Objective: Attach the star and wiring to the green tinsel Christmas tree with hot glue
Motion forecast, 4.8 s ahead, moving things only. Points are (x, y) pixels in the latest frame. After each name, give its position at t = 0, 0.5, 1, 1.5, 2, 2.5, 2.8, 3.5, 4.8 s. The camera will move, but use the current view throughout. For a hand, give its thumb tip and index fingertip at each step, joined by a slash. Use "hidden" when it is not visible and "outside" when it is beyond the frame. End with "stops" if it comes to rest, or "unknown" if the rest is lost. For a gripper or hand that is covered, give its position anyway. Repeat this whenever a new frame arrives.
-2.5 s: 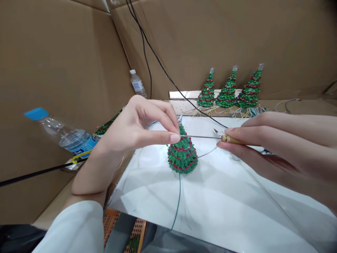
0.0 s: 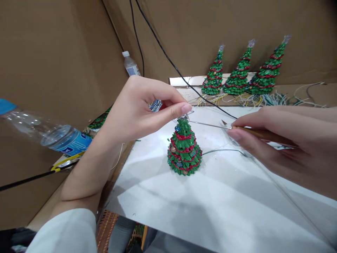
wooden-handled metal awl: (231, 129) (228, 125) (227, 125) (216, 129) (206, 134) (207, 131) (207, 134) (203, 131) (217, 128)
right hand: (234, 135)/(237, 135) (231, 127)/(235, 132) (228, 128)/(236, 134) (218, 128)/(221, 138) (207, 136)/(210, 148) (208, 133)/(208, 147) (200, 139)/(209, 143) (204, 132)/(202, 145) (209, 134)/(219, 133)

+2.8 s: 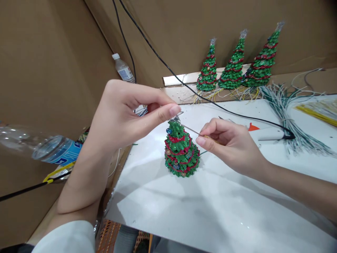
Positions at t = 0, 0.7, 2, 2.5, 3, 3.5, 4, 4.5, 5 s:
wooden-handled metal awl: (201, 135) (197, 131) (210, 128) (209, 130) (204, 128) (204, 129) (199, 146) (207, 138) (217, 142)
right hand: (193, 142)/(204, 144) (197, 133)/(197, 146) (203, 135)/(213, 133) (202, 139)/(212, 133) (204, 132)/(211, 138) (206, 129)/(210, 143) (200, 152)/(203, 152) (206, 138)/(218, 150) (215, 146)/(227, 151)

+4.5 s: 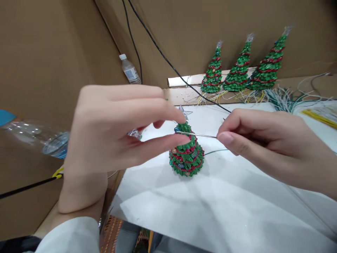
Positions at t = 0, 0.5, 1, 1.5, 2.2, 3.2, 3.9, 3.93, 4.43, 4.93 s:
wooden-handled metal awl: (217, 138) (227, 141) (222, 155) (233, 154) (243, 147) (236, 142) (237, 146) (236, 146) (237, 146) (249, 138)
right hand: (216, 137)/(228, 150) (225, 145)/(237, 150) (225, 149)/(252, 164) (244, 161)/(256, 170) (247, 154)/(260, 160) (250, 147)/(247, 157) (261, 151)/(249, 154) (259, 147)/(246, 151) (285, 169)/(257, 166) unknown

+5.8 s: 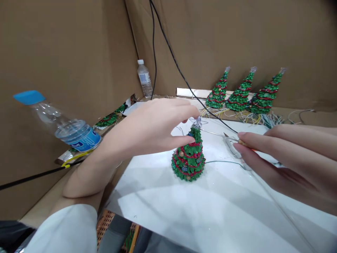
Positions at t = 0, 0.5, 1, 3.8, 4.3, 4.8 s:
left hand: (192, 136)/(192, 125) (194, 130)/(192, 127) (196, 130)/(189, 129) (191, 135)/(185, 127) (191, 133)/(186, 127) (191, 134)/(183, 130)

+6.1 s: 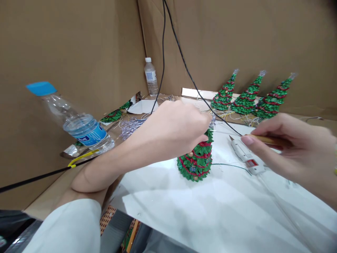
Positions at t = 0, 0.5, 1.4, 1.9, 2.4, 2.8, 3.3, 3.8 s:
wooden-handled metal awl: (250, 138) (242, 146) (236, 130) (251, 140) (252, 140) (252, 138) (253, 138) (252, 133)
right hand: (243, 141)/(257, 145) (256, 178)/(233, 166) (232, 134)/(249, 136) (255, 148)/(274, 159) (244, 151)/(268, 156) (249, 152)/(273, 157) (247, 148)/(274, 157) (250, 137)/(263, 145)

